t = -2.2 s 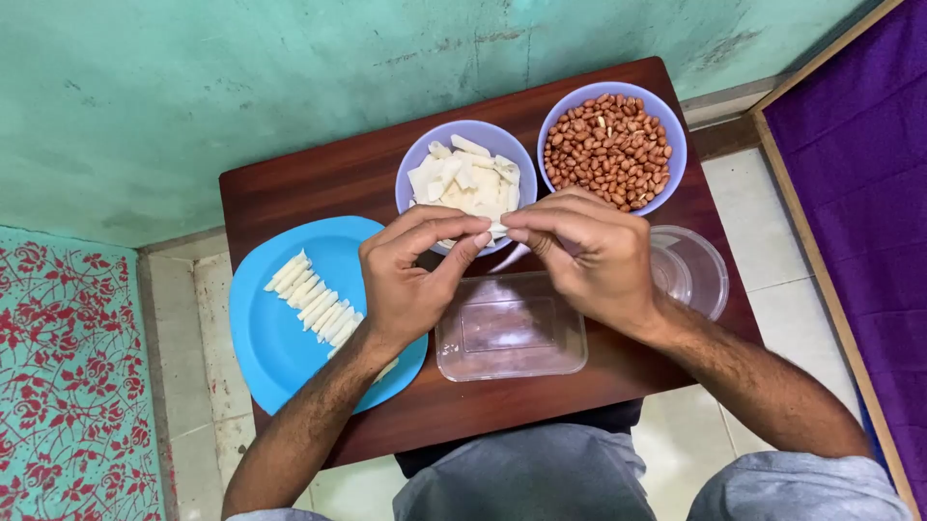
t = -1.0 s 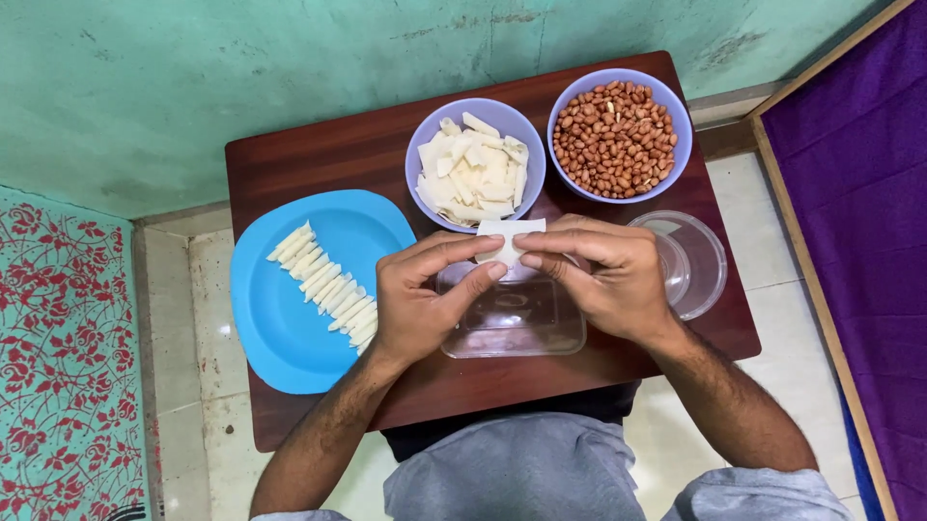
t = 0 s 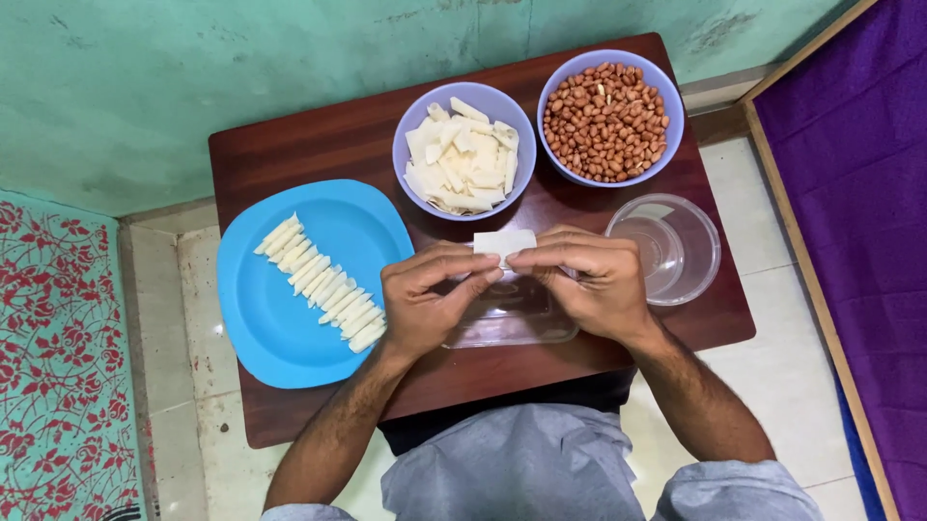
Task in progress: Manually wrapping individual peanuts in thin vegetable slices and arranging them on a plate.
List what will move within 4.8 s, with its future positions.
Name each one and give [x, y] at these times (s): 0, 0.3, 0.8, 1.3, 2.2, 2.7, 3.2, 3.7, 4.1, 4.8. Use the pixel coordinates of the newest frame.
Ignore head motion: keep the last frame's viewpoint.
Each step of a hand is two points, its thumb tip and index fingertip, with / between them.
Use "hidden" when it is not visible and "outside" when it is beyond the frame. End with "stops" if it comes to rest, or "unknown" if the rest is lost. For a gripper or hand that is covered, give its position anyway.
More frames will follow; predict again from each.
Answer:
thin white square slice: [504, 246] [510, 251] [526, 266] [531, 266] [527, 324] [531, 316] [537, 288] [530, 299] [536, 302] [532, 295]
left hand: [496, 272]/[492, 261] [498, 282]/[496, 271] [518, 295]/[515, 283] [526, 301]/[517, 267] [520, 323]/[515, 285] [505, 297]/[497, 292] [494, 275]/[524, 261] [530, 300]/[518, 325] [535, 295]/[531, 318] [532, 286]/[523, 310]
right hand: [521, 261]/[517, 266] [534, 269]/[533, 261] [555, 274]/[546, 271] [559, 277]/[555, 250] [545, 335]/[546, 316] [550, 323]/[554, 309] [563, 295]/[568, 284] [555, 298]/[550, 330] [553, 315]/[547, 338] [545, 323]/[546, 323]

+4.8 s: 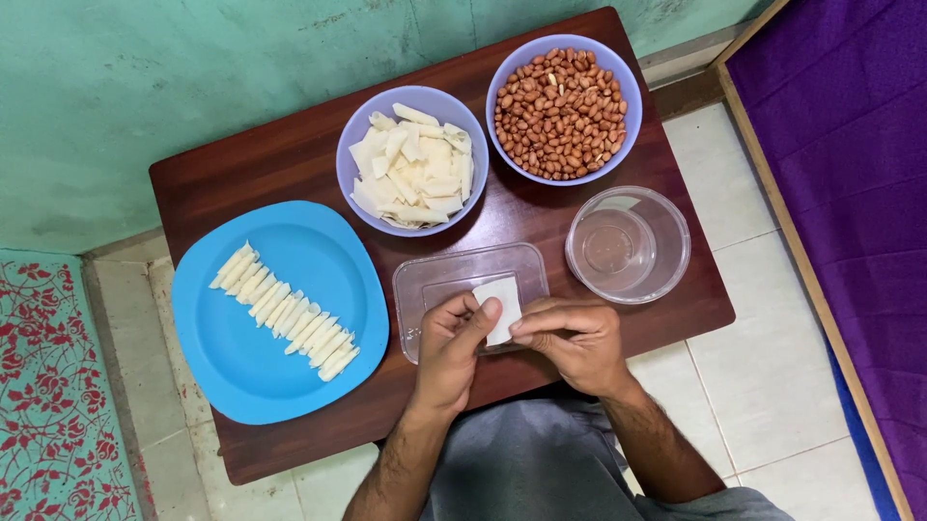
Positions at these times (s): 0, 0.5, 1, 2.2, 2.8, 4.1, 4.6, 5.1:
thin white square slice: [500, 308] [494, 308] [493, 306] [484, 328] [494, 334] [496, 328] [496, 336] [500, 362]
left hand: [499, 298]/[494, 323] [486, 290]/[490, 314] [482, 293]/[483, 318] [461, 308]/[466, 324] [480, 308]/[482, 331] [476, 308]/[476, 336] [488, 318]/[492, 348] [501, 331]/[498, 362]
right hand: [514, 338]/[516, 337] [511, 333]/[514, 328] [506, 326]/[508, 328] [500, 330]/[504, 300] [512, 332]/[513, 298] [522, 318]/[513, 279] [507, 313]/[500, 328] [505, 337]/[507, 352]

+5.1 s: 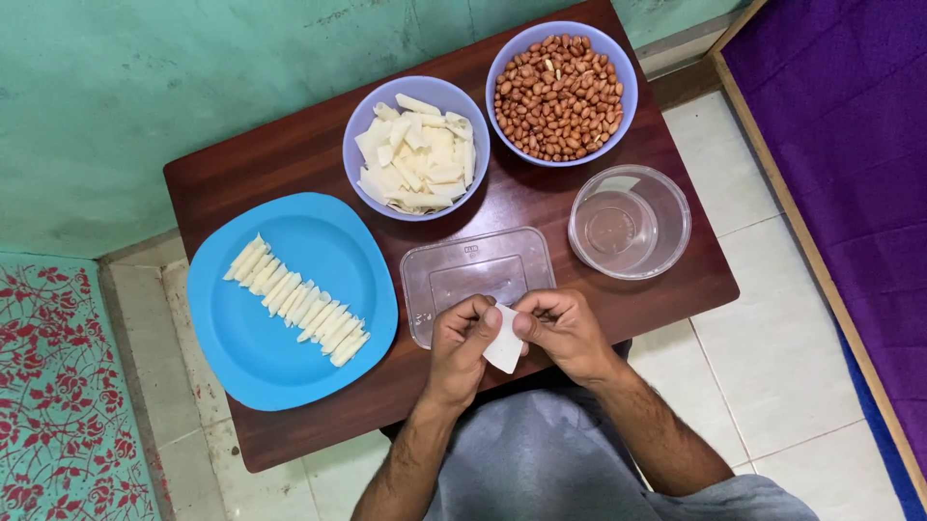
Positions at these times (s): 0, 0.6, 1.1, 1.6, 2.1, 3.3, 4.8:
thin white square slice: [504, 340] [504, 338] [500, 315] [509, 307] [501, 337] [508, 339] [492, 324]
left hand: [505, 307]/[503, 339] [506, 309]/[508, 323] [489, 290]/[497, 308] [505, 326]/[502, 338] [506, 332]/[502, 333] [483, 311]/[490, 319] [457, 297]/[470, 312]
right hand: [509, 317]/[511, 332] [509, 322]/[515, 338] [512, 301]/[502, 322] [526, 274]/[515, 294] [501, 308]/[501, 319] [510, 325]/[507, 324] [484, 305]/[487, 309]

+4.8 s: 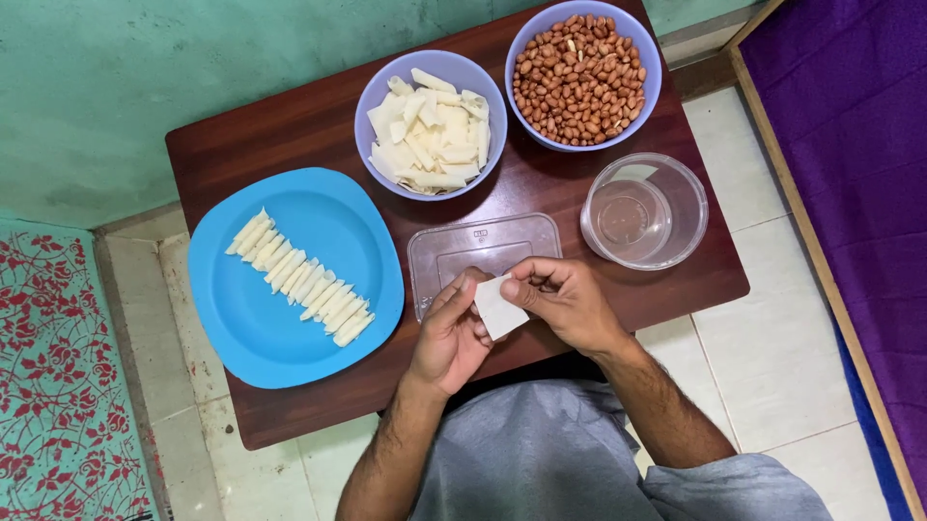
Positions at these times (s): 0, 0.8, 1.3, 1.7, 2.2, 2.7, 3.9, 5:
thin white square slice: [500, 307] [491, 273] [495, 268] [509, 262] [514, 268] [514, 268] [514, 268] [494, 263]
left hand: [467, 277]/[479, 293] [494, 287]/[492, 274] [500, 279]/[492, 250] [520, 283]/[509, 245] [565, 183]/[557, 169] [629, 73]/[618, 57] [517, 282]/[516, 276] [485, 280]/[488, 278]
right hand: [495, 286]/[497, 290] [506, 285]/[503, 279] [570, 246]/[567, 238] [639, 119]/[623, 107] [634, 130]/[627, 125] [639, 61]/[630, 45] [543, 265]/[535, 259] [512, 288]/[508, 283]

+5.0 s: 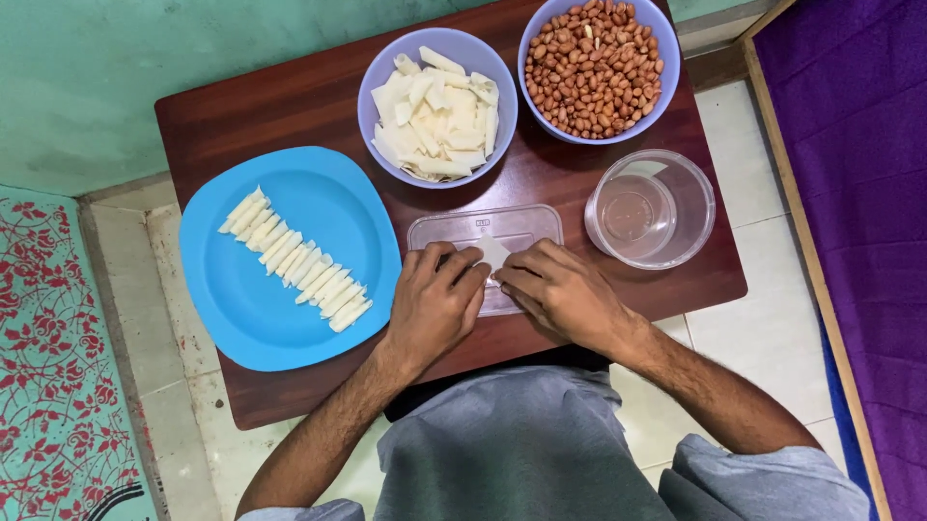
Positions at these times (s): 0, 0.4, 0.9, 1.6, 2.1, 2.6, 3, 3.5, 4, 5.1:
right hand: [508, 284]/[505, 278] [508, 290]/[502, 283] [500, 290]/[500, 284] [501, 274]/[501, 274] [502, 270]/[501, 266] [501, 272]/[499, 268] [500, 266]/[505, 266] [501, 264]/[500, 261] [502, 260]/[501, 258] [502, 255]/[503, 251]

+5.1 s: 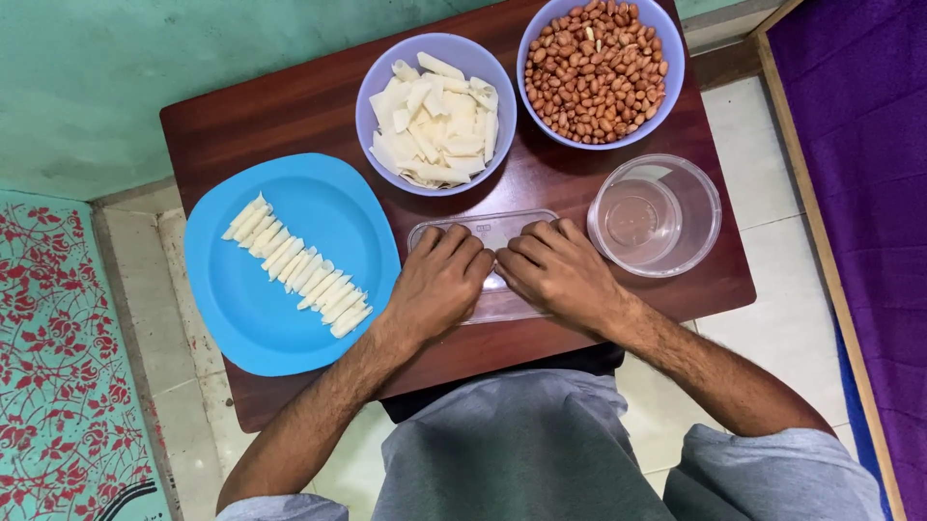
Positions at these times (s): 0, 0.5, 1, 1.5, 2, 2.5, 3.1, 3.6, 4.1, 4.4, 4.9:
thin white square slice: [494, 260] [496, 256] [497, 254] [497, 253] [496, 247] [500, 252] [459, 254] [410, 232] [399, 235] [403, 244] [407, 254]
left hand: [484, 258]/[483, 259] [489, 260]/[485, 255] [493, 254]/[484, 252] [491, 256]/[484, 253] [492, 248]/[487, 242] [488, 250]/[492, 243] [454, 261]/[455, 261] [417, 243]/[405, 223] [402, 243]/[398, 232] [407, 249]/[403, 238] [418, 261]/[405, 244]
right hand: [503, 258]/[505, 255] [505, 252]/[503, 250] [504, 254]/[507, 249] [512, 249]/[510, 248] [511, 248]/[510, 245] [515, 247]/[513, 242] [481, 269]/[464, 247] [433, 240]/[423, 226] [423, 238]/[413, 226] [427, 239]/[427, 228] [430, 244]/[428, 238]

